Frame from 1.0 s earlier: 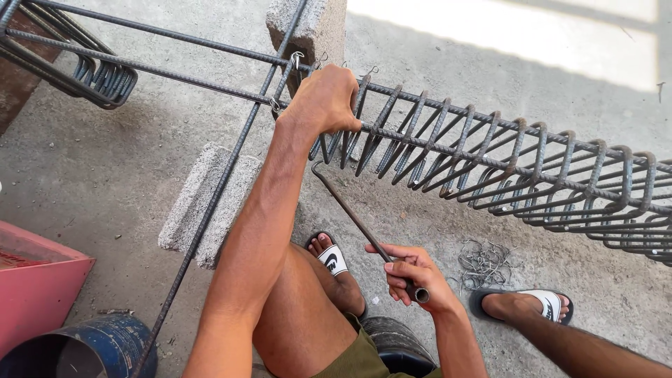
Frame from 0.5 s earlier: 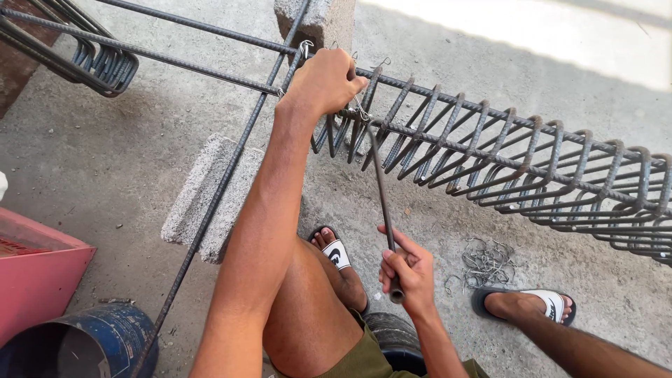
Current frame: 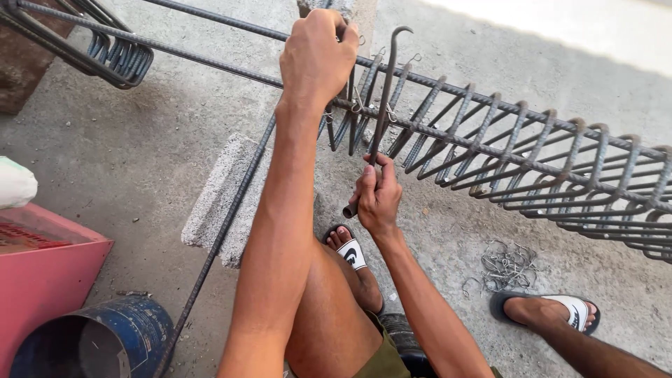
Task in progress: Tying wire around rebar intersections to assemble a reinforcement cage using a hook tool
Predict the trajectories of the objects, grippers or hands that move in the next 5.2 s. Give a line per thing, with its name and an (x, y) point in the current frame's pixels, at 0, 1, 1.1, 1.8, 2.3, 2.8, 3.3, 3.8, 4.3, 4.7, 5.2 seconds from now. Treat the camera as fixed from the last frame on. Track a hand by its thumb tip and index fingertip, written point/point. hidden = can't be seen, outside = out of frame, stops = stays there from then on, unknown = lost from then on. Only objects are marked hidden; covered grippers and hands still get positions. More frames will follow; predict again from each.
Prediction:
metal rebar tying hook tool: (382, 113) (382, 115) (387, 115) (394, 120) (410, 117) (412, 122) (415, 126) (388, 129) (387, 134) (384, 134) (420, 131)
left hand: (350, 28)/(347, 37) (362, 25)/(360, 32) (360, 24)/(357, 27) (359, 25)/(358, 35) (397, 102)/(387, 110) (384, 109)/(383, 126) (391, 81)/(373, 85) (350, 28)/(350, 38) (348, 25)/(351, 43) (350, 26)/(352, 40) (350, 29)/(351, 37)
right hand: (368, 167)/(365, 158) (367, 165)/(366, 156) (368, 165)/(366, 156) (378, 172)/(375, 161) (399, 161)/(388, 149) (401, 163)/(389, 152) (405, 162)/(391, 153) (380, 170)/(367, 162) (371, 177)/(362, 170) (370, 178)/(360, 169) (422, 158)/(405, 147)

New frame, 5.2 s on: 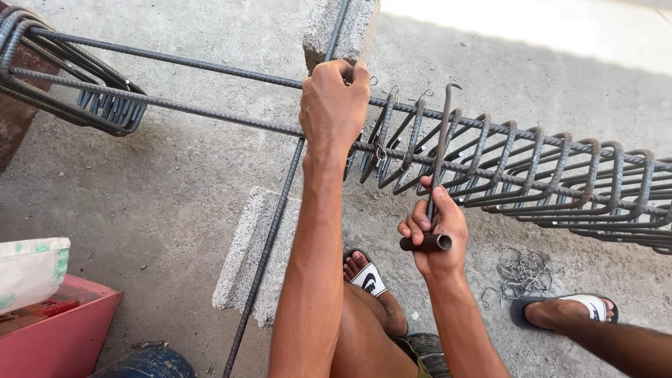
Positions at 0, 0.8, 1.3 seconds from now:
metal rebar tying hook tool: (438, 163) (405, 175) (484, 176)
left hand: (360, 71)/(359, 77) (363, 72)/(362, 80) (412, 106)/(400, 115)
right hand: (443, 190)/(423, 179) (404, 210)/(387, 202) (486, 216)/(468, 205)

